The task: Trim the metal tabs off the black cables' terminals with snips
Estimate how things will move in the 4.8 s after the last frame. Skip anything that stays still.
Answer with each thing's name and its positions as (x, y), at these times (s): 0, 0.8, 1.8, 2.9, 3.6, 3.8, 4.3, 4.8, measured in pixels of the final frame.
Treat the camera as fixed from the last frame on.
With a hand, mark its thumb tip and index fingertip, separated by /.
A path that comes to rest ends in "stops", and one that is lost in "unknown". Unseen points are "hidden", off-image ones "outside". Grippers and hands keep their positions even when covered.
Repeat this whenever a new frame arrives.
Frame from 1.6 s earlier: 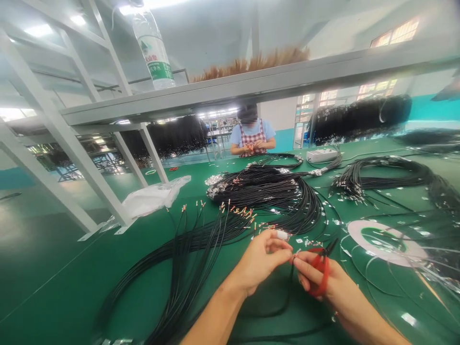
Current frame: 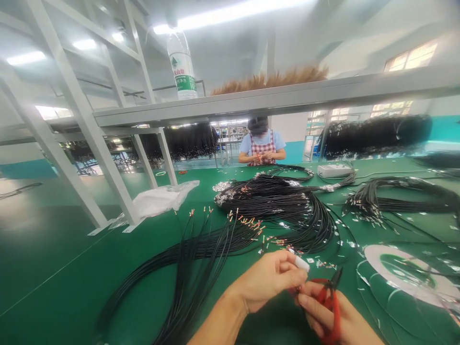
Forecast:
red-handled snips: (331, 302) (337, 300) (333, 293) (339, 279) (333, 286) (334, 286) (332, 285) (331, 282)
single black cable: (298, 305) (305, 304) (306, 302) (310, 307) stops
left hand: (313, 282)/(309, 272) (301, 283)/(301, 264) (304, 278)/(297, 262) (306, 281)/(300, 267) (303, 282)/(302, 271) stops
right hand: (296, 291)/(297, 309) (302, 286)/(300, 302) (302, 282)/(313, 306) (372, 295)/(364, 310) (370, 299)/(359, 307) (368, 298)/(362, 312) (367, 299)/(361, 309) (363, 295)/(360, 307)

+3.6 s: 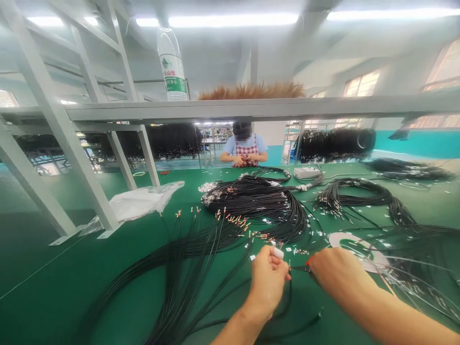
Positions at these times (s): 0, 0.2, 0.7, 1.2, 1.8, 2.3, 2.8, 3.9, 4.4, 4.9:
red-handled snips: (306, 266) (307, 266) (306, 265) (305, 264) (303, 263) (302, 263) (309, 262) (306, 266) (317, 259) (326, 279)
single black cable: (290, 289) (290, 290) (289, 288) (289, 287) (288, 285) (288, 288) (289, 289) (291, 291) (294, 285) (292, 275)
left hand: (284, 266)/(283, 257) (285, 266)/(283, 257) (287, 266)/(283, 257) (287, 265)/(283, 257) (284, 265)/(282, 259) (283, 267)/(283, 261) (283, 266)/(283, 258) (281, 269)/(286, 263) (282, 263)/(288, 266) (295, 275)/(302, 290)
right hand: (332, 271)/(325, 280) (331, 271)/(327, 283) (330, 272)/(326, 281) (328, 270)/(325, 279) (330, 269)/(324, 278) (332, 273)/(325, 280) (325, 268)/(328, 279) (331, 271)/(325, 282) (316, 258)/(329, 275) (314, 273)/(330, 293)

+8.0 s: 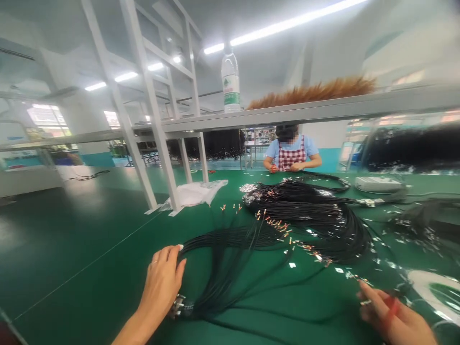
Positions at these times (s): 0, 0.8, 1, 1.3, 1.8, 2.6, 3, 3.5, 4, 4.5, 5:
red-handled snips: (392, 310) (350, 248) (328, 245) (320, 247) (339, 248) (352, 244) (354, 244) (349, 245) (350, 245) (348, 245) (342, 240)
single black cable: (287, 248) (307, 245) (309, 246) (308, 247) (317, 244) (326, 244) (328, 244) (325, 242) (327, 246) (327, 245) (322, 239)
left hand: (184, 258)/(184, 249) (301, 239)/(309, 236) (300, 243)/(307, 232) (302, 248)/(308, 234) (314, 243)/(314, 233) (328, 241)/(320, 237) (331, 243)/(323, 239) (322, 242)/(324, 237) (325, 244)/(322, 237) (325, 242)/(321, 237) (320, 235)/(318, 236)
right hand: (359, 280)/(361, 297) (340, 243)/(338, 245) (327, 245)/(320, 243) (323, 248)/(317, 249) (325, 243)/(325, 249) (330, 239)/(329, 244) (332, 240)/(331, 243) (328, 239)/(334, 251) (331, 242)/(338, 253) (328, 243)/(331, 253) (326, 239)/(324, 241)

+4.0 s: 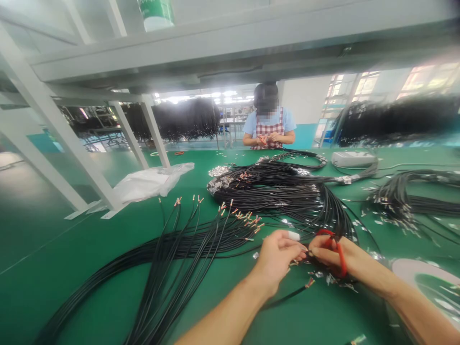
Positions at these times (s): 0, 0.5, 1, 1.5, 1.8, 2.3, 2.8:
red-handled snips: (334, 250) (332, 252) (324, 243) (328, 248) (327, 250) (332, 250) (335, 251)
single black cable: (305, 251) (305, 252) (299, 243) (297, 244) (297, 246) (300, 247) (301, 248)
left hand: (303, 250)/(299, 239) (304, 248)/(297, 240) (297, 238)/(294, 239) (299, 241)/(293, 238) (294, 240)/(293, 238) (294, 241)/(299, 245) (295, 245)/(298, 241)
right hand: (311, 247)/(318, 260) (307, 252)/(310, 262) (304, 242)/(302, 244) (303, 243)/(302, 246) (302, 247)/(302, 253) (304, 247)/(307, 259) (307, 247)/(306, 256)

